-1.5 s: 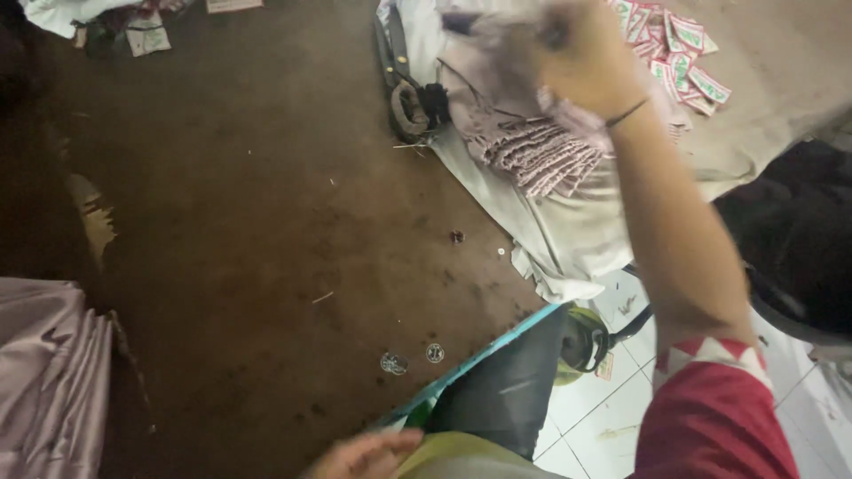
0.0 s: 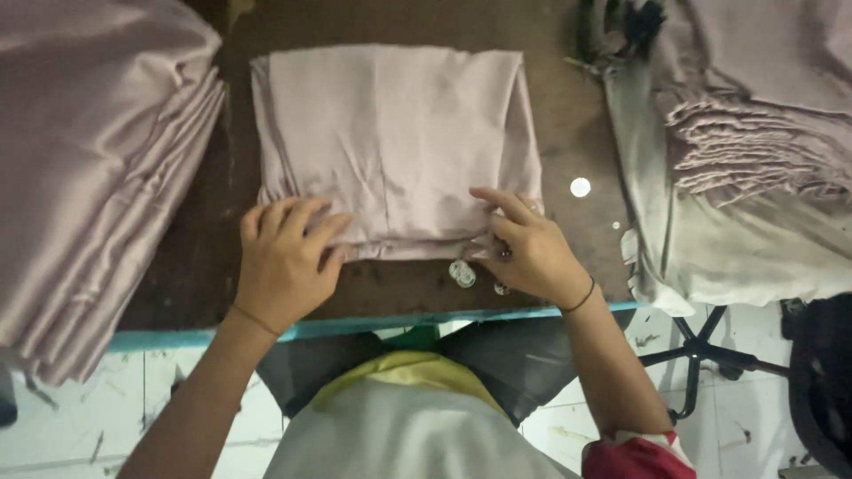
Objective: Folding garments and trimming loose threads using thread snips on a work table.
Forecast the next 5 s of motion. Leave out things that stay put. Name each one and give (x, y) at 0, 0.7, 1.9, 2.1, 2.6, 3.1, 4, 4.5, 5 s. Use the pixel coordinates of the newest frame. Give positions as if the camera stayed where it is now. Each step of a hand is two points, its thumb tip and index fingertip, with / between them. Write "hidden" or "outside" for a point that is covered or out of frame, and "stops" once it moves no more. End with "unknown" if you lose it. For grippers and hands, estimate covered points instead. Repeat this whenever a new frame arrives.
pink satin trousers: (397, 149) (394, 150) (406, 176) (406, 176) (404, 181) (399, 176) (398, 175) (399, 174) (398, 166)
black thread snips: (501, 247) (506, 200) (507, 130) (499, 130) (478, 161) (472, 161) (478, 173) (446, 201) (439, 202)
left hand: (341, 257)/(346, 219) (329, 195)/(332, 195) (382, 242)/(385, 219) (382, 205)/(378, 210) (385, 156)/(360, 181) (386, 186)/(390, 183) (403, 208)/(407, 213) (406, 198)/(407, 199) (413, 201)/(413, 193)
right hand: (475, 256)/(504, 247) (495, 211)/(495, 206) (476, 117)/(516, 143) (470, 124)/(498, 143) (440, 198)/(449, 147) (451, 177)/(456, 159) (451, 187)/(440, 177) (436, 222)/(434, 197) (428, 222)/(426, 202)

